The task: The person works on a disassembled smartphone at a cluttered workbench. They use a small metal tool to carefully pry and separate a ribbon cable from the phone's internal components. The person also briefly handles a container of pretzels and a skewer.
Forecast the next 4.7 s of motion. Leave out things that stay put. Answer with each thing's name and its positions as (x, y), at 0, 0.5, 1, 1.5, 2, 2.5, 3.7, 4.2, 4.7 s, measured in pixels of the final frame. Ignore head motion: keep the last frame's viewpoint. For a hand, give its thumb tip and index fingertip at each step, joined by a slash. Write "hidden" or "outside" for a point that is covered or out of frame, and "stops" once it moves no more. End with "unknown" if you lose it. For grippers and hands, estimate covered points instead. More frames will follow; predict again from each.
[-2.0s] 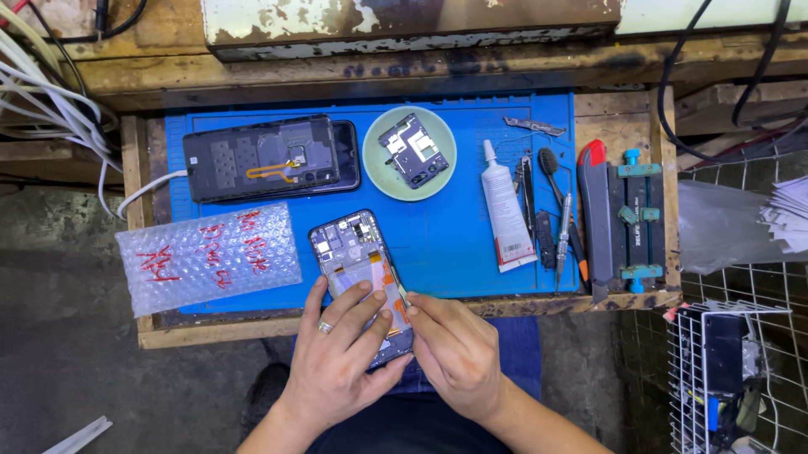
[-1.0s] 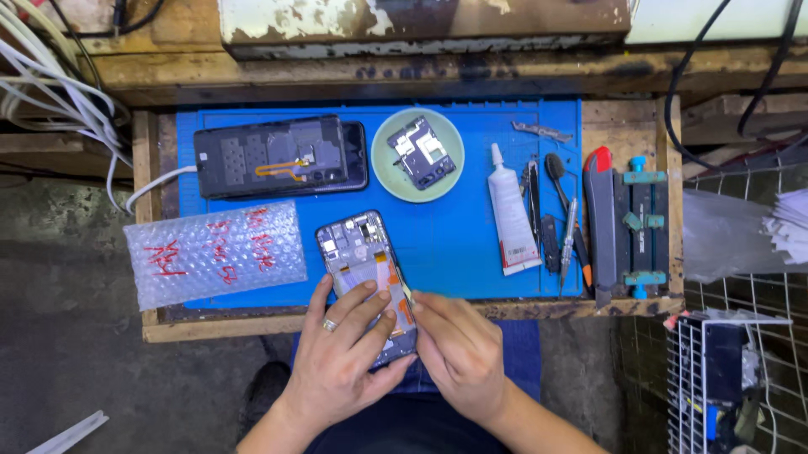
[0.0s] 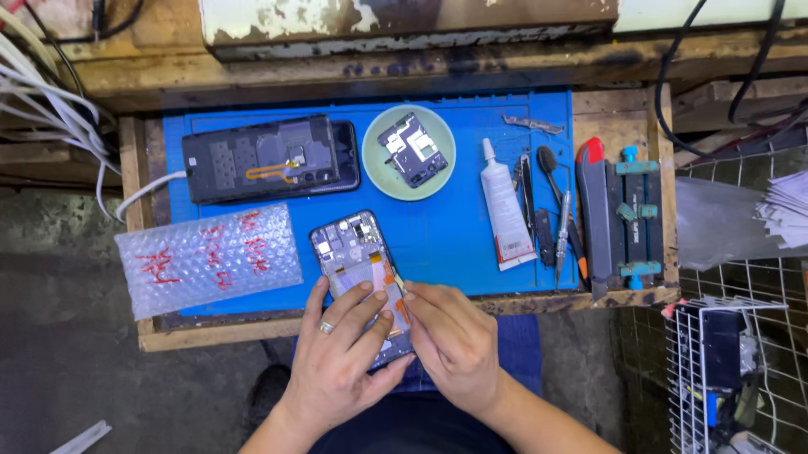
right hand: (416, 315)/(414, 300) (415, 312)/(413, 297) (409, 314)/(409, 299) (411, 314)/(409, 297) (411, 312)/(410, 295) (409, 312)/(408, 296) (410, 309)/(407, 288) stops

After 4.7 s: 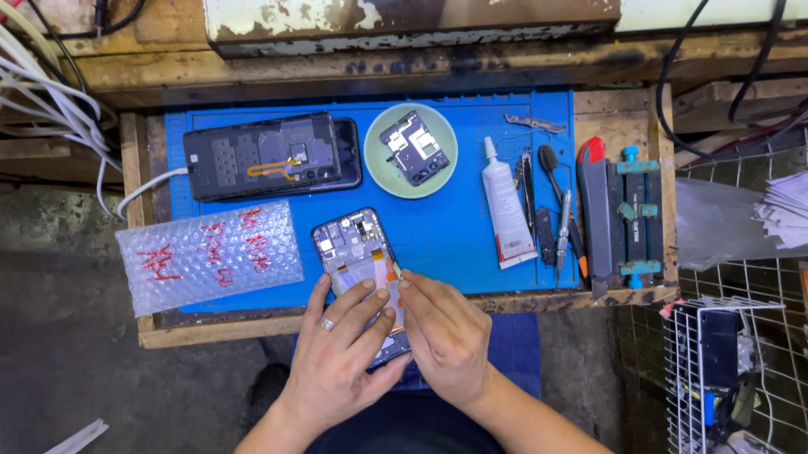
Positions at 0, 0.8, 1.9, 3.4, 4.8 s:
opened smartphone with exposed internals: (364, 285) (365, 286) (362, 288) (370, 294) (371, 316)
thin metal pry tool: (398, 272) (398, 271) (395, 271) (451, 315) (446, 337)
left hand: (403, 364)/(390, 318) (404, 363)/(391, 317) (404, 361)/(389, 316) (403, 372)/(389, 328) (405, 387)/(395, 346)
right hand: (407, 305)/(404, 284) (411, 309)/(408, 287) (409, 304)/(407, 283) (433, 308)/(433, 288) (425, 323)/(435, 316)

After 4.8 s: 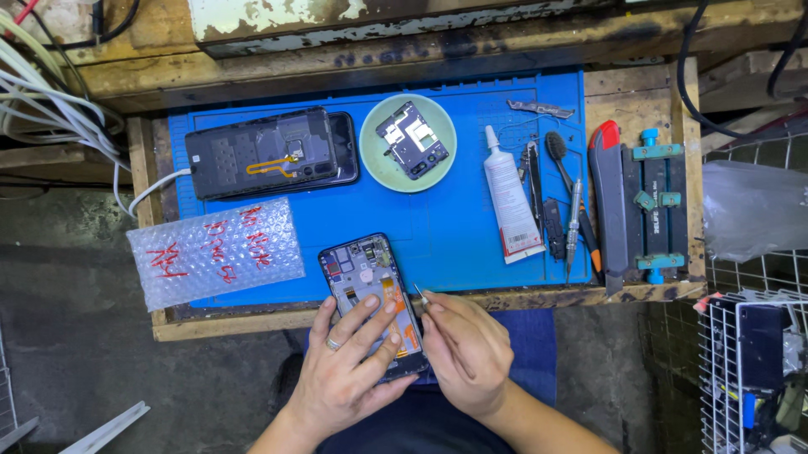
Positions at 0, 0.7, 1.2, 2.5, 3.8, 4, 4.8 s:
thin metal pry tool: (444, 332) (429, 338) (430, 338) (420, 318) (418, 313) stops

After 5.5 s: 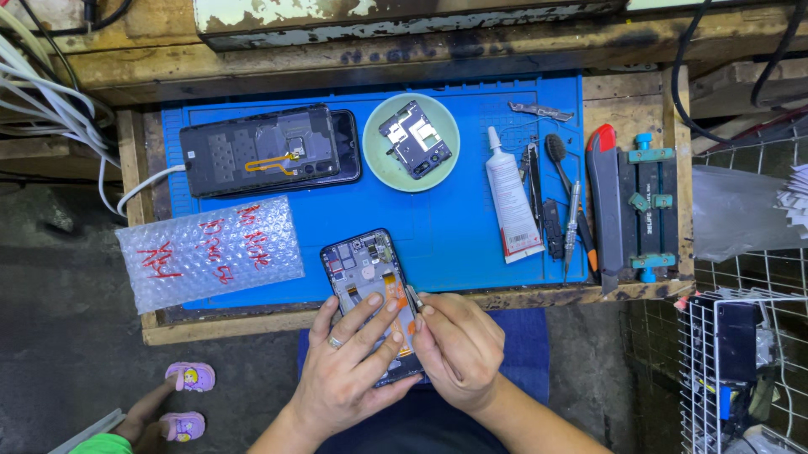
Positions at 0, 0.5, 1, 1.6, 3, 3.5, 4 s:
opened smartphone with exposed internals: (372, 305) (374, 305) (382, 303) (402, 294) stops
thin metal pry tool: (418, 305) (432, 334) (442, 331) (442, 302) (445, 301) (444, 289) (444, 293)
left hand: (412, 378)/(400, 336) (410, 380)/(400, 332) (404, 386)/(399, 337) (420, 381)/(415, 331) stops
right hand: (419, 314)/(426, 310) (420, 315)/(429, 312) (427, 312)/(434, 307) (441, 317)/(447, 306) (443, 311)/(451, 305) (444, 308)/(450, 298) (445, 308)/(450, 298)

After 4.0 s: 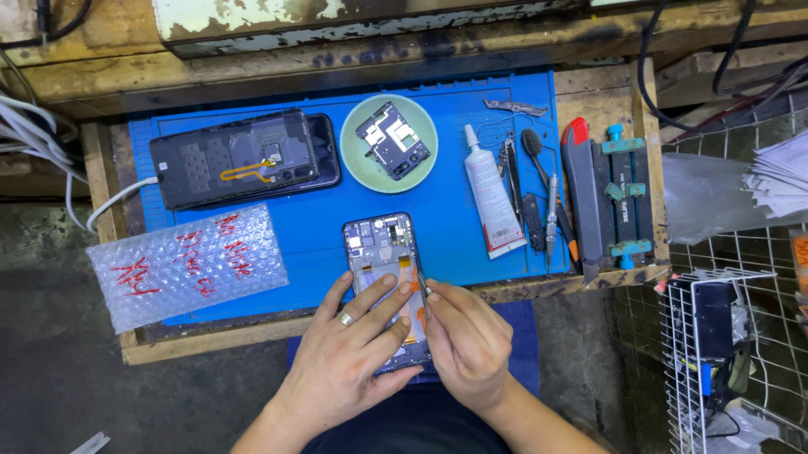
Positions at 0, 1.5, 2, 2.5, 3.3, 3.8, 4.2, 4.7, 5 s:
thin metal pry tool: (428, 290) (483, 327) (465, 314) (426, 279) stops
right hand: (429, 306)/(433, 295) (461, 326)/(462, 308) (452, 310)/(455, 293) (433, 306)/(435, 288) stops

